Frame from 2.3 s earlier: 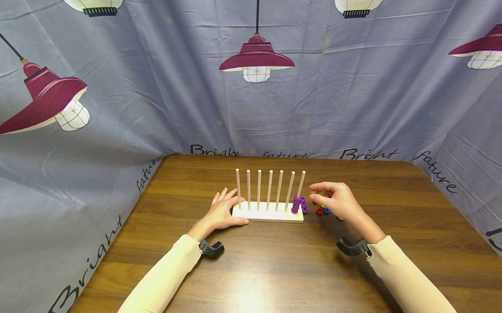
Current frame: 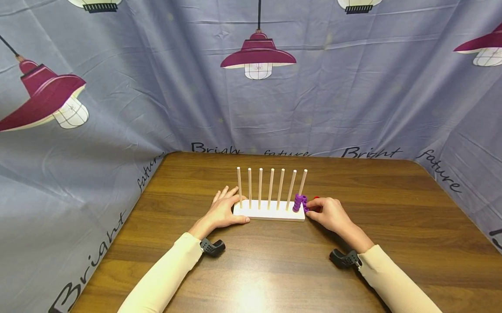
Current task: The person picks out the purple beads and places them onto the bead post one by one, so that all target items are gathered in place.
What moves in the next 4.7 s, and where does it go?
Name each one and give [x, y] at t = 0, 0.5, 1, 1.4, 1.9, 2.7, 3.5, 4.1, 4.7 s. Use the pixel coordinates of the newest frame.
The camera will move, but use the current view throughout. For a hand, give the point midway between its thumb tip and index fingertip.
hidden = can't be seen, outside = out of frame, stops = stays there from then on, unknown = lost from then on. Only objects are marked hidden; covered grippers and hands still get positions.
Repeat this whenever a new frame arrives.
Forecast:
purple bead: [307, 210] [307, 212] [307, 212] [307, 212] [308, 210] [308, 207] [308, 207] [310, 204] [309, 195]
right hand: [312, 212] [312, 214] [311, 214] [311, 214] [312, 212] [311, 209] [313, 210] [312, 207] [314, 198]

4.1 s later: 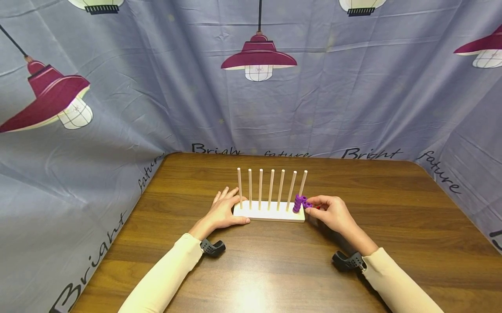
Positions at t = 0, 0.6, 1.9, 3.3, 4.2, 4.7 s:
purple bead: [310, 205] [309, 196] [307, 166] [303, 184] [299, 195] [299, 195]
right hand: [312, 208] [314, 199] [311, 168] [309, 174] [313, 175] [315, 184]

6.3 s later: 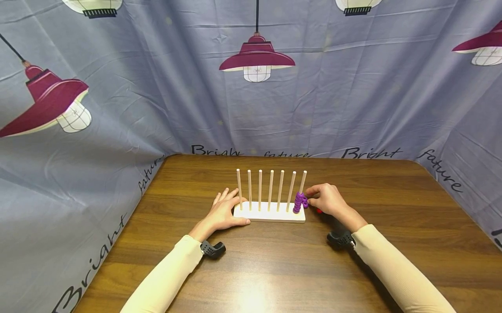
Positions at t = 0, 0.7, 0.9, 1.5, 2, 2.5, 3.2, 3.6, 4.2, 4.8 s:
purple bead: [304, 200] [305, 200] [304, 200] [303, 199] [305, 197] [308, 196] [309, 192] [309, 192] [310, 184] [309, 169]
right hand: [313, 197] [310, 199] [309, 200] [308, 201] [311, 199] [313, 197] [313, 195] [313, 195] [314, 187] [313, 172]

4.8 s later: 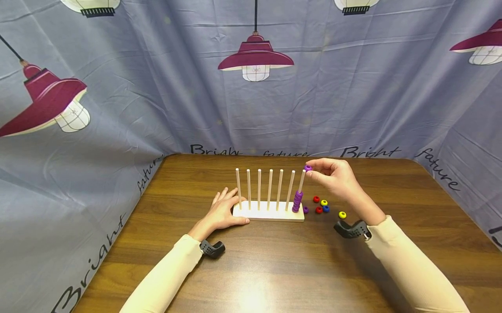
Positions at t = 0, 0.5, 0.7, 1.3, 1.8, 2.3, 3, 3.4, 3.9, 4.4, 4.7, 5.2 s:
purple bead: [308, 168] [306, 166] [305, 167] [304, 172] [303, 174] [300, 190] stops
right hand: [312, 171] [310, 168] [309, 170] [308, 176] [308, 177] [309, 176] [312, 182] [314, 189] [312, 200] [313, 206] stops

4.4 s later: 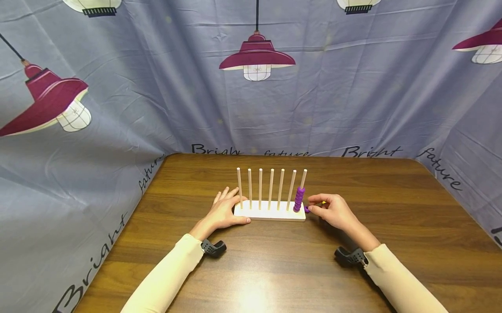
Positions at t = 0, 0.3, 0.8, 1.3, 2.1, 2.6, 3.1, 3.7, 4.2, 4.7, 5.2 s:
purple bead: [307, 210] [307, 210] [307, 210] [307, 209] [307, 209] [307, 210] [307, 209] [308, 209] [308, 207] [310, 205] [312, 191]
right hand: [315, 206] [315, 207] [314, 209] [315, 210] [313, 211] [312, 211] [312, 211] [312, 210] [313, 210] [313, 207] [318, 193]

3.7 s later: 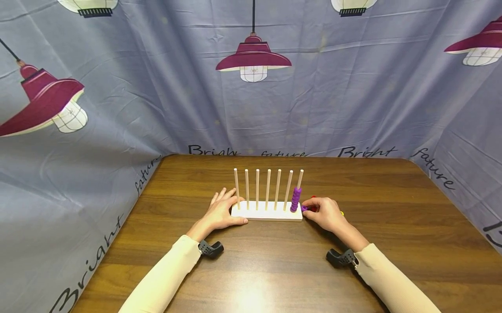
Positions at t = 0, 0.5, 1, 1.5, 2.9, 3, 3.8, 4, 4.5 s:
purple bead: [304, 209] [304, 207] [306, 205] [308, 191] [306, 166] [305, 166] [302, 170] stops
right hand: [309, 210] [309, 210] [310, 207] [315, 192] [310, 168] [309, 168] [306, 174] stops

